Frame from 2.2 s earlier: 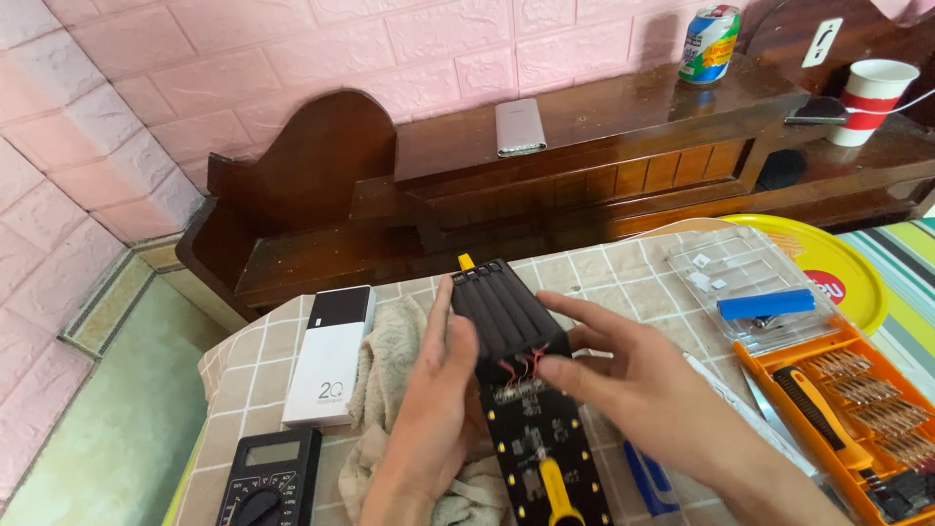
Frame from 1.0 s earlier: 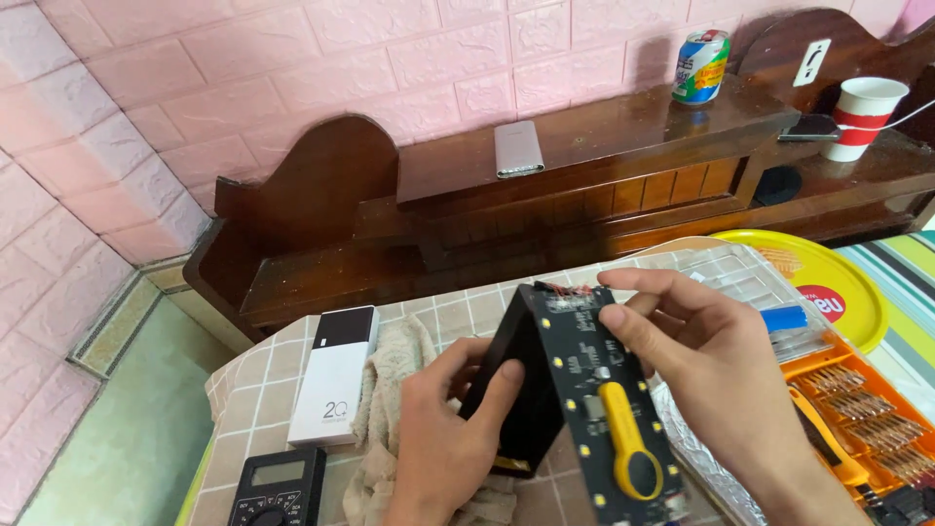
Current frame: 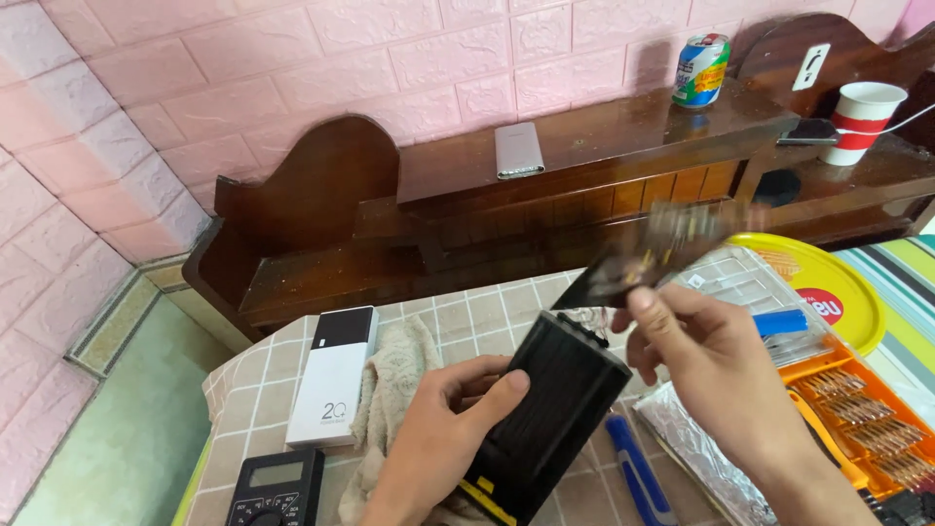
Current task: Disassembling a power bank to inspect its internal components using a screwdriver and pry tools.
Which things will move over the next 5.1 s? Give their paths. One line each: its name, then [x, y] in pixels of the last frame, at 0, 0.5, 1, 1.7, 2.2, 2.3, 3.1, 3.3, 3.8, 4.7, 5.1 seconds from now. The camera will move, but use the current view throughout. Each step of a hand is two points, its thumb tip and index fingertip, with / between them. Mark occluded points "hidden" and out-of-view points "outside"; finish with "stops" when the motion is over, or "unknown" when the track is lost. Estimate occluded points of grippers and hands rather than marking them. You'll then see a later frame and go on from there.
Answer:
black power bank casing: [544, 416] [545, 428] [521, 415] [431, 374] [522, 437] [528, 440] [554, 459] [542, 449] [540, 445] [548, 461] [542, 463]
circuit board with attached black cables: [654, 256] [626, 266] [583, 301] [616, 292] [664, 272] [675, 261] [722, 265] [691, 307] [641, 319] [637, 320] [637, 301]
left hand: [525, 368]/[536, 376] [540, 403]/[540, 373] [499, 369]/[516, 350] [430, 356]/[459, 353] [504, 381]/[502, 407] [503, 378]/[498, 419] [501, 406]/[532, 367] [493, 397]/[515, 371] [498, 391]/[523, 371] [520, 383]/[539, 382] [518, 383]/[538, 388]
right hand: [633, 297]/[611, 325] [626, 292]/[608, 347] [595, 322]/[558, 325] [634, 304]/[602, 292] [686, 266]/[657, 264] [687, 267]/[669, 258] [632, 339]/[682, 246] [620, 341]/[637, 313] [596, 353]/[592, 319] [590, 358]/[587, 319] [581, 355]/[583, 289]

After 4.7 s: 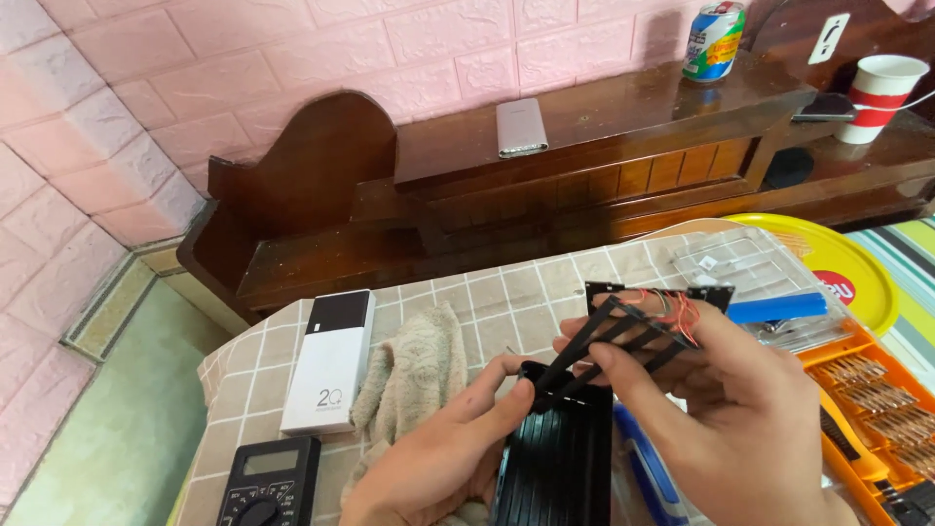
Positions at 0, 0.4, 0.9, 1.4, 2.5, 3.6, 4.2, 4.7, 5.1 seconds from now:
black power bank casing: [557, 456] [549, 458] [548, 457] [551, 454] [552, 446] [457, 400] [436, 412] [450, 437] [450, 437]
circuit board with attached black cables: [657, 307] [658, 285] [656, 280] [606, 322] [765, 286] [667, 254] [608, 303] [603, 319] [595, 318]
left hand: [527, 374]/[547, 371] [525, 374]/[546, 378] [526, 372]/[549, 370] [515, 368]/[547, 364] [532, 410]/[554, 367] [433, 329]/[440, 316] [420, 360]/[410, 311] [415, 337]/[423, 338] [375, 326]/[402, 324]
right hand: [605, 349]/[602, 306] [594, 345]/[597, 273] [600, 342]/[600, 273] [578, 365]/[554, 314] [741, 389]/[701, 381] [727, 271]/[691, 321] [660, 331]/[656, 292] [655, 317]/[660, 319] [615, 334]/[628, 316]

